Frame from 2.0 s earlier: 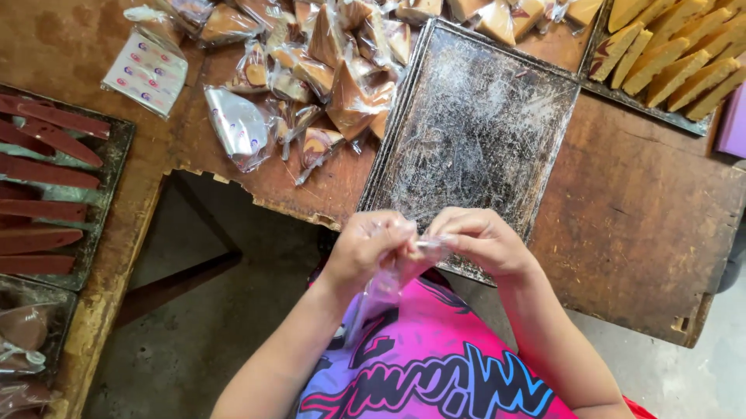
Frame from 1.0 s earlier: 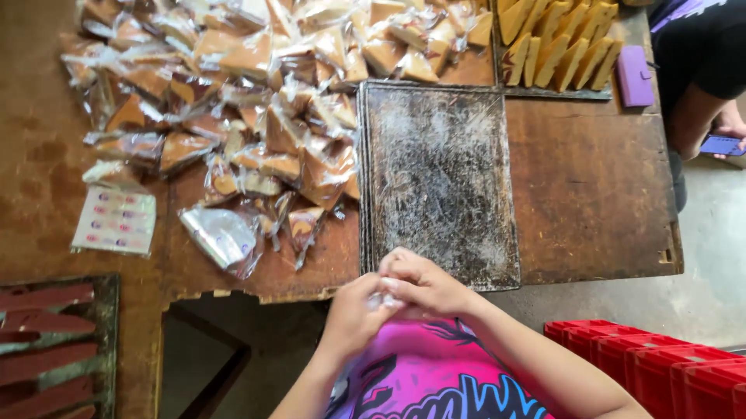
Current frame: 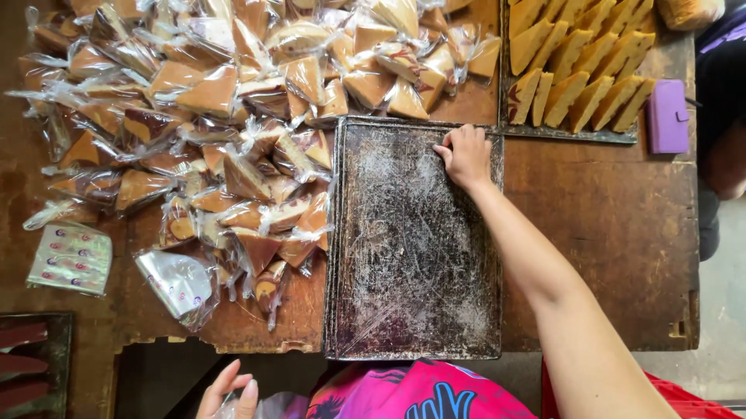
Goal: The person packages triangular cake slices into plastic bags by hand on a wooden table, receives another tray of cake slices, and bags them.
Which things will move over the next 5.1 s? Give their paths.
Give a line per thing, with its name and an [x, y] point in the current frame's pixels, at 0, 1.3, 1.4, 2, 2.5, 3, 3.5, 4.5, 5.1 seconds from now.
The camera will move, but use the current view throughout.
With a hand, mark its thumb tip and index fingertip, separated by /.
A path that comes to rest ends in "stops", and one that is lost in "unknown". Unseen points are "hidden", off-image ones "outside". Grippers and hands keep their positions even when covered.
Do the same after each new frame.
metal tray of yellow cake slices: [574, 61] [574, 61] [574, 61] [574, 61] [574, 61] [574, 61] [574, 61] [555, 53] [553, 65]
bunch of clear plastic bags: [268, 407] [292, 397] [296, 397] [268, 366] [273, 356] [308, 350] [442, 323] [489, 183] [490, 188]
left hand: [254, 387]/[234, 369] [281, 357]/[260, 335] [284, 353]/[264, 331] [286, 345]/[268, 330] [289, 337]/[276, 322] [325, 313]/[338, 288] [454, 264]/[456, 240] [492, 124]/[474, 117] [487, 129]/[472, 126]
right hand: [435, 148]/[448, 144] [438, 153]/[448, 152] [437, 152]/[446, 154] [344, 323]/[343, 332] [237, 126]/[239, 139] [456, 305]/[453, 297] [570, 249]/[575, 238] [628, 109]/[609, 121] [634, 129]/[591, 133]

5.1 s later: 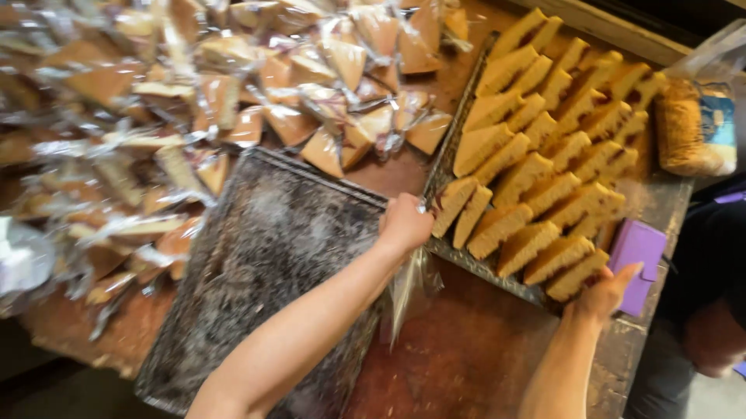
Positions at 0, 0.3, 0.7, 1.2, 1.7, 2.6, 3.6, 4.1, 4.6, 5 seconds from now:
stack of empty metal baking trays: [268, 285] [268, 285] [268, 285] [268, 285] [291, 335] [424, 416] stops
metal tray of yellow cake slices: [548, 163] [497, 285] [352, 364] [303, 339] [301, 313] [457, 385] stops
bunch of clear plastic bags: [410, 285] outside outside outside outside outside outside outside outside outside
left hand: [424, 216]/[416, 207] [351, 372]/[351, 346] outside [138, 414]/[153, 380] [193, 366]/[198, 346] outside outside outside outside outside
right hand: [641, 272]/[588, 256] [602, 398]/[565, 378] outside outside/[428, 413] outside outside [190, 382]/[229, 343] outside outside outside

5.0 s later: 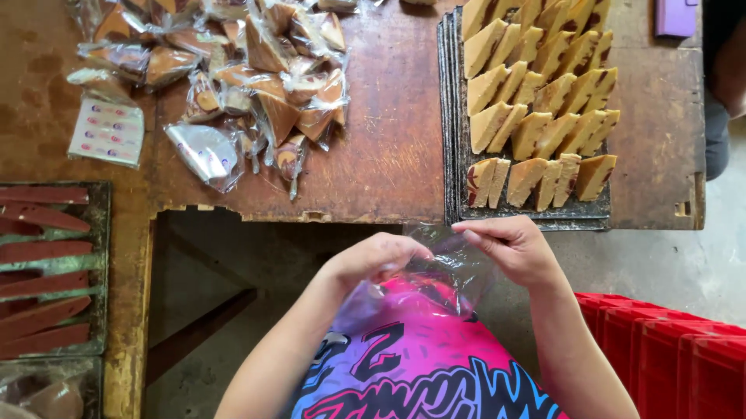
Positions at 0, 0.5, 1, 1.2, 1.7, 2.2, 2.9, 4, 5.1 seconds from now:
bunch of clear plastic bags: [361, 300] [407, 253] [410, 248] [377, 245] [341, 284] [336, 276] [359, 287] [384, 267] [394, 298]
triangular cake slice: [498, 183] [498, 183] [498, 183] [498, 183] [498, 183] [498, 183] [530, 170] [431, 257] [438, 286]
clear plastic bag: [441, 270] [466, 235] [455, 228] [448, 220] [441, 240] [414, 252] [439, 257] [438, 261] [441, 294]
left hand: [405, 245]/[417, 252] [434, 238]/[428, 244] [435, 237]/[429, 242] [428, 237]/[415, 243] [405, 252]/[416, 229] [381, 256]/[389, 228] [405, 260]/[411, 230] [411, 272]/[415, 237] [427, 257]/[431, 220]
right hand: [470, 237]/[461, 228] [463, 206]/[459, 206] [453, 219]/[452, 206] [449, 221]/[445, 226] [443, 249]/[444, 216] [467, 232]/[462, 208] [538, 169]/[534, 150] [435, 233]/[439, 225] [426, 251]/[427, 249]

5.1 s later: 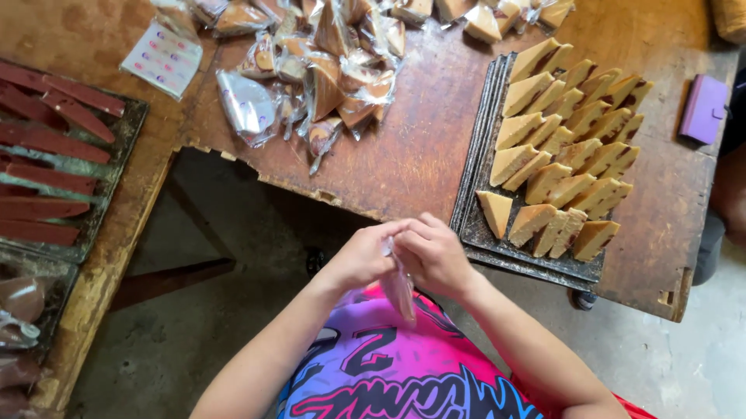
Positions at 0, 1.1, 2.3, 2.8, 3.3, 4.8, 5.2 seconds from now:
bunch of clear plastic bags: [356, 285] [369, 272] [361, 249] [350, 241] [299, 283] [372, 251] [303, 249]
triangular cake slice: [399, 289] [427, 145] [482, 50] stops
triangular cake slice with red swirl: [495, 212] [495, 212] [495, 212] [495, 212] [495, 212] [439, 240] [426, 286]
clear plastic bag: [397, 282] [425, 147] [482, 50] stops
clear plastic bag: hidden hidden [433, 264] [409, 240] [398, 255] [433, 238] [417, 272]
left hand: [399, 259]/[413, 228] [361, 224]/[366, 226] [410, 254]/[404, 258] [401, 249]/[388, 251] [378, 267]/[393, 246] [426, 247]/[440, 218] [397, 266]/[396, 244]
right hand: [399, 252]/[401, 250] [435, 192]/[431, 188] [443, 248]/[435, 249] [417, 246]/[410, 244] [414, 264]/[417, 235] [442, 264]/[445, 250] [424, 271]/[438, 277]

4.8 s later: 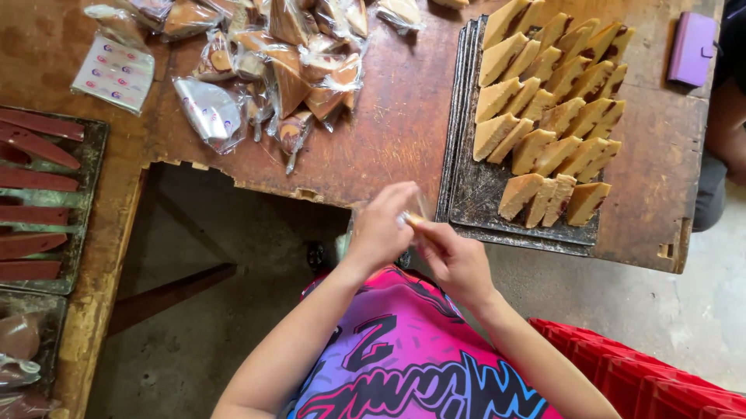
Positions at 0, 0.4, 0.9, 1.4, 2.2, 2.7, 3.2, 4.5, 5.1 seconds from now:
bunch of clear plastic bags: [350, 239] [278, 249] [354, 297] [354, 279] [351, 278] [348, 271] [371, 267] [330, 246] [340, 245]
triangular cake slice with red swirl: [414, 219] [408, 267] [431, 238] [398, 248] [389, 250] [389, 191] [380, 81] stops
clear plastic bag: [410, 215] [398, 254] [427, 238] [398, 246] [384, 244] [382, 194] [380, 84] stops
clear plastic bag: hidden hidden hidden hidden hidden hidden hidden [418, 247] [400, 229]
left hand: [405, 226]/[415, 194] [378, 250]/[374, 227] [395, 247]/[396, 249] [388, 243]/[394, 245] [388, 252]/[386, 241] [376, 236]/[375, 226] [381, 223]/[375, 214] [394, 254]/[388, 253] [391, 246]/[383, 246]
right hand: [422, 241]/[424, 226] [407, 251]/[423, 254] [425, 241]/[414, 245] [421, 253]/[416, 252] [382, 239]/[388, 236] [398, 202]/[399, 199] [385, 248]/[392, 237] [435, 236]/[440, 225] [405, 242]/[403, 233]

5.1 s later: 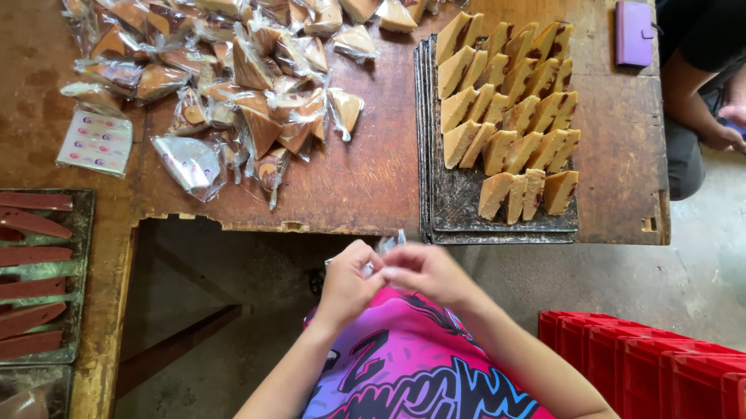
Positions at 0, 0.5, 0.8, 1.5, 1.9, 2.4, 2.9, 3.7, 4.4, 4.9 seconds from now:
bunch of clear plastic bags: [335, 274] [308, 300] [289, 303] [325, 281] [348, 267] [324, 288] [326, 291] [344, 310] [298, 282] [311, 283]
triangular cake slice: [494, 194] [494, 194] [494, 194] [483, 199] [419, 211] [404, 247] [403, 307] [380, 271] [377, 252] [394, 305]
clear plastic bag: [389, 248] [385, 249] [368, 259] [384, 278] [399, 251] [397, 259] [395, 291] [385, 265] [378, 252] [401, 300]
left hand: [383, 265]/[377, 268] [368, 281]/[376, 271] [358, 274]/[363, 238] [364, 282]/[374, 253] [385, 249]/[388, 220] [390, 261]/[398, 222] [361, 300]/[375, 268] [370, 258]/[377, 265] [371, 257]/[374, 244] [391, 266]/[385, 266]
right hand: [397, 260]/[394, 251] [395, 248]/[392, 221] [389, 286]/[376, 261] [483, 188]/[490, 180] [436, 220]/[436, 202] [403, 263]/[411, 241] [397, 265]/[395, 264] [405, 262]/[401, 267] [380, 244]/[373, 246] [389, 261]/[387, 269]

